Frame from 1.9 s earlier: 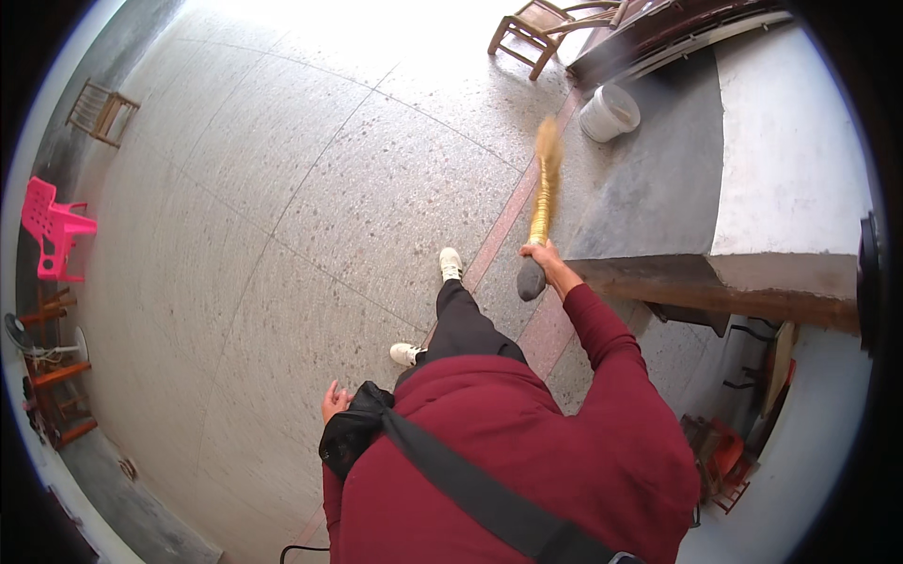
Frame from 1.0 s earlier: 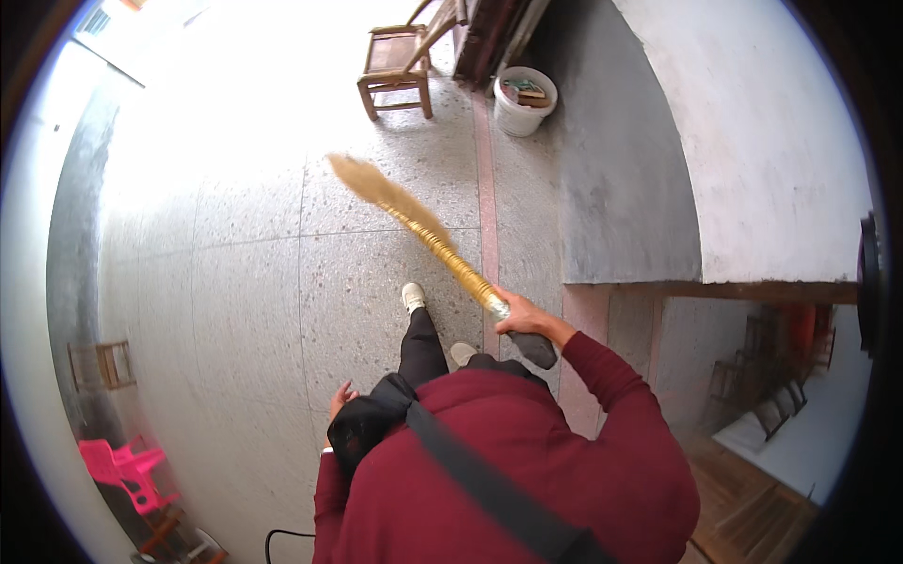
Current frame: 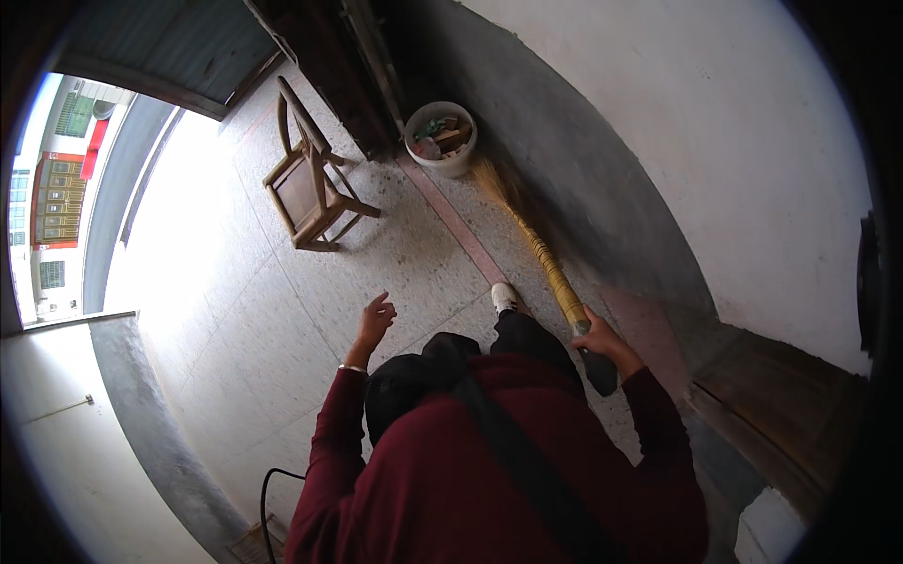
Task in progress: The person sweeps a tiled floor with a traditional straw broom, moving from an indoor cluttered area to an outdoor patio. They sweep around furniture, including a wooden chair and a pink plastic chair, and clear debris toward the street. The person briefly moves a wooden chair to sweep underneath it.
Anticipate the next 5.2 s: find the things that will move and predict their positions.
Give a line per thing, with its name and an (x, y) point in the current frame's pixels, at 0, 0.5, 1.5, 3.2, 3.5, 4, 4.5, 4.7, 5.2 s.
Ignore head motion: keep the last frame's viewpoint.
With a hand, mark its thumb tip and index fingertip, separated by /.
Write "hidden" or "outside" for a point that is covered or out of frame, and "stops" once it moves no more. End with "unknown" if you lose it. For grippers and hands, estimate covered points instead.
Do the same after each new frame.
straw broom with yellow handle: (540, 254) (527, 242) (403, 195) (320, 154) (341, 159) (324, 228) (305, 206) (304, 239) (256, 183)
wooden chair with slatted back: (310, 183) (310, 183) (295, 194) (359, 324) (390, 347) (421, 354) (420, 351) (406, 351) (406, 351)
left hand: (392, 310)/(387, 294) (341, 195)/(337, 187) (267, 170)/(267, 176) (376, 385)/(370, 388) (428, 411)/(421, 413) (490, 410)/(483, 404) (494, 374)/(466, 380) (474, 297)/(435, 319) (422, 307)/(421, 310)
right hand: (570, 343)/(584, 303) (555, 336)/(574, 294) (439, 266)/(456, 231) (358, 126)/(362, 132) (371, 142)/(377, 145) (341, 213)/(348, 211) (329, 197)/(335, 197) (326, 236)/(333, 234) (294, 177)/(292, 177)

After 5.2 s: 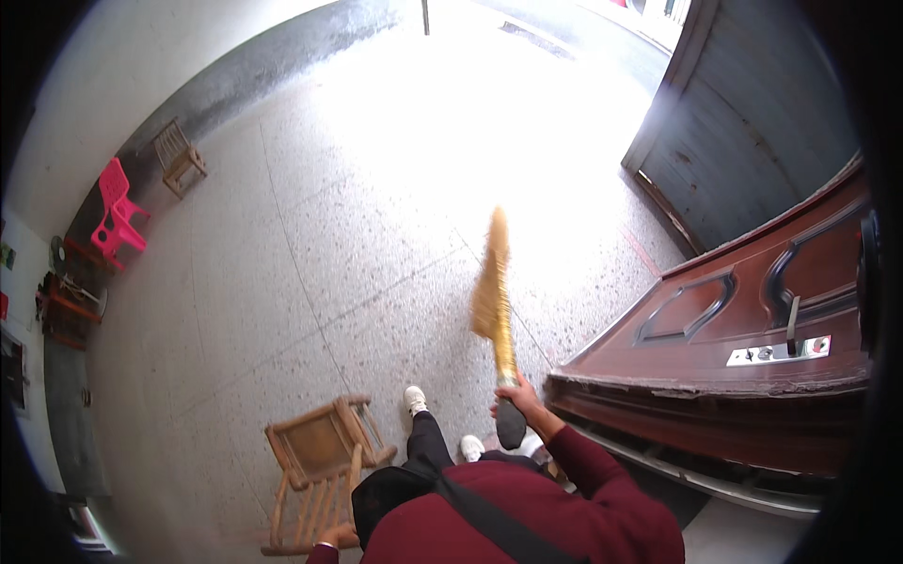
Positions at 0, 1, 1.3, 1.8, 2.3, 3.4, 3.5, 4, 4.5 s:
straw broom with yellow handle: (501, 319) (417, 259) (524, 270) (569, 283) (612, 277) (657, 220) (665, 211) (701, 199) (619, 166)
left hand: (359, 500)/(358, 493) (322, 380)/(330, 369) (339, 373)/(346, 371) (386, 338)/(393, 333) (426, 306)/(430, 301) (522, 198)/(525, 199) (529, 197)/(531, 198) (558, 194)/(555, 193) (563, 217)/(554, 217)
right hand: (498, 392)/(503, 375) (424, 318)/(427, 305) (494, 342)/(511, 327) (560, 313)/(561, 315) (582, 288)/(587, 294) (647, 228)/(648, 236) (661, 224)/(661, 229) (689, 195)/(688, 199) (601, 174)/(611, 181)

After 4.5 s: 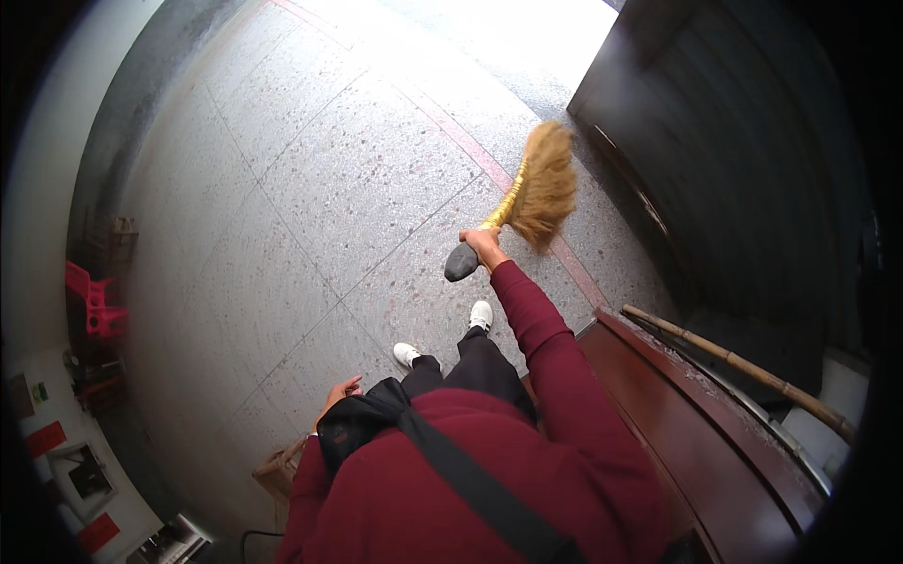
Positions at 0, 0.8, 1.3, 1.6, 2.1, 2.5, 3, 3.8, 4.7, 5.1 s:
straw broom with yellow handle: (514, 200) (402, 227) (297, 346) (236, 342) (293, 229) (237, 284) (185, 253) (326, 208) (300, 59) (220, 94)
left hand: (360, 390)/(359, 376) (351, 421)/(349, 409) (349, 455)/(347, 445) (352, 467)/(350, 457) (320, 429)/(318, 420) (285, 408)/(285, 402) (236, 371)/(237, 365) (198, 277)/(202, 270) unknown
right hand: (466, 236)/(495, 232) (430, 281)/(431, 267) (308, 388)/(312, 381) (260, 359)/(264, 353) (302, 264)/(301, 257) (247, 326)/(250, 306) (203, 281)/(207, 259) (311, 196)/(309, 199) (276, 85)/(295, 80) (217, 114)/(227, 108)

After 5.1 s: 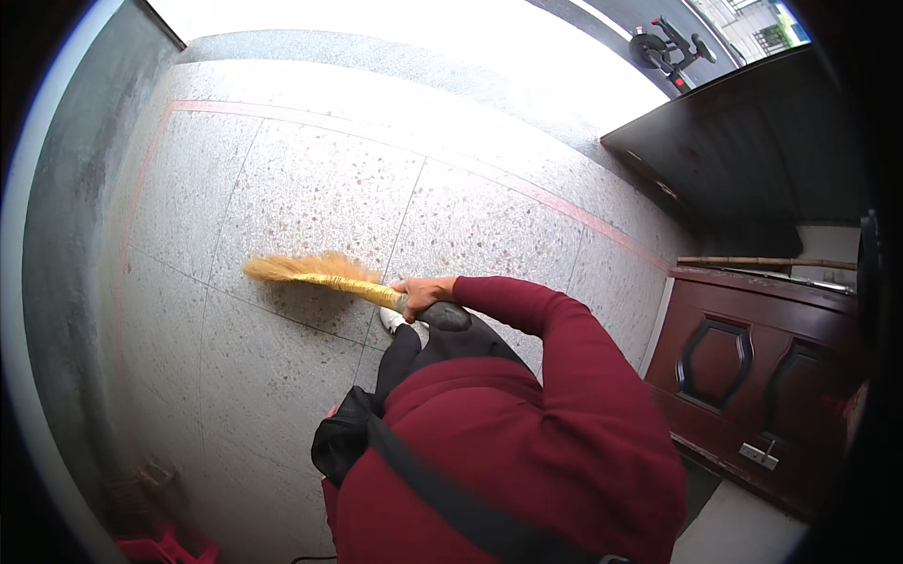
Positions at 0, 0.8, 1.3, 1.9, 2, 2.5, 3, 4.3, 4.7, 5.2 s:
straw broom with yellow handle: (356, 286) (581, 179) (535, 117) (621, 70) (625, 74) (561, 54) (457, 35) (278, 95) (349, 26) (261, 80)
right hand: (409, 320)/(392, 302) (561, 228)/(577, 218) (535, 157)/(539, 151) (603, 86)/(616, 92) (608, 84)/(616, 92) (558, 80)/(565, 75) (519, 66)/(502, 56) (350, 94)/(333, 88) (350, 64)/(348, 58) (268, 112)/(273, 108)

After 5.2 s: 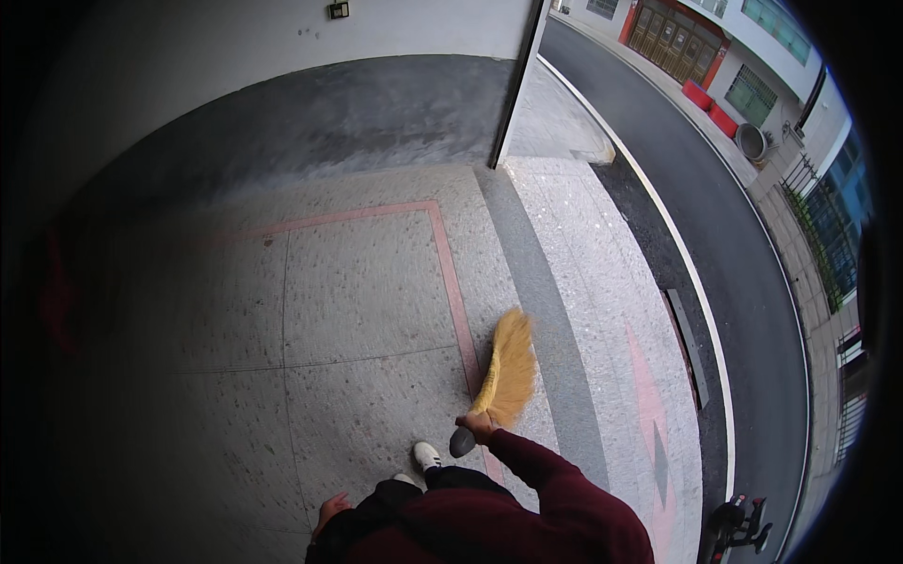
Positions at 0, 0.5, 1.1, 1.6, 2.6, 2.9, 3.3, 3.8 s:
straw broom with yellow handle: (491, 386) (381, 336) (553, 335) (508, 245) (372, 183) (421, 171) (352, 172) (245, 224)
left hand: (350, 503)/(346, 492) (304, 431)/(304, 421) (308, 374)/(310, 366) (342, 335)/(339, 330) (291, 325)/(291, 323) (282, 324)/(283, 323) (274, 316)/(272, 317) (295, 309)/(292, 317)
right hand: (460, 425)/(467, 420) (399, 379)/(397, 375) (523, 342)/(527, 347) (484, 260)/(486, 262) (389, 211)/(391, 205) (414, 187)/(415, 192) (336, 192)/(340, 194) (258, 238)/(262, 234)

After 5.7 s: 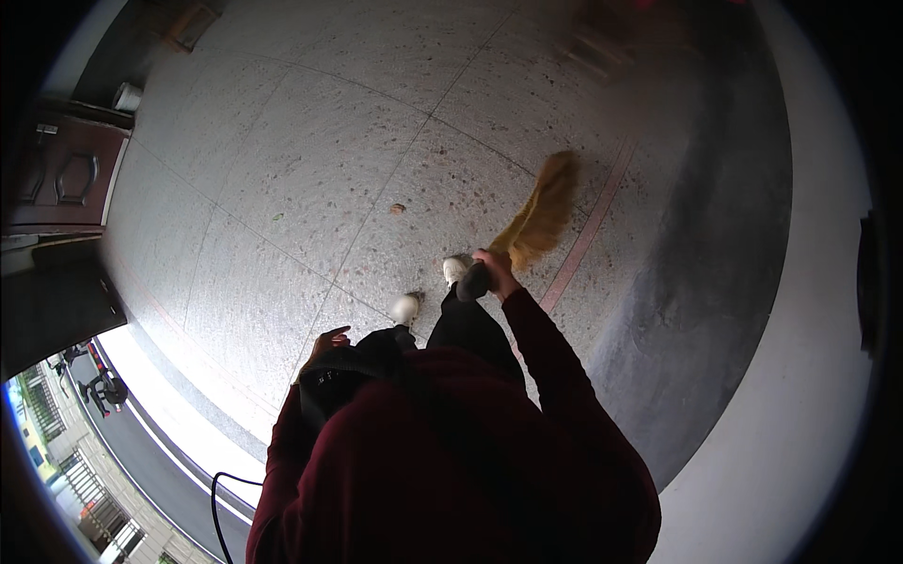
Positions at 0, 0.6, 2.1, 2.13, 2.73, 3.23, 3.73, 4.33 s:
straw broom with yellow handle: (515, 228) (490, 175) (464, 170) (463, 155) (376, 283) (321, 256) (325, 117) (248, 271)
left hand: (346, 344)/(347, 328) (397, 381)/(391, 366) (503, 372)/(492, 366) (501, 367)/(490, 362) (480, 359)/(469, 354) (439, 371)/(429, 365) (401, 351)/(394, 345) (363, 329)/(359, 327)
right hand: (478, 253)/(485, 259) (508, 230)/(505, 238) (520, 162)/(513, 159) (517, 150)/(509, 147) (439, 267)/(425, 264) (352, 237)/(347, 225) (354, 131)/(353, 118) (273, 252)/(267, 247)

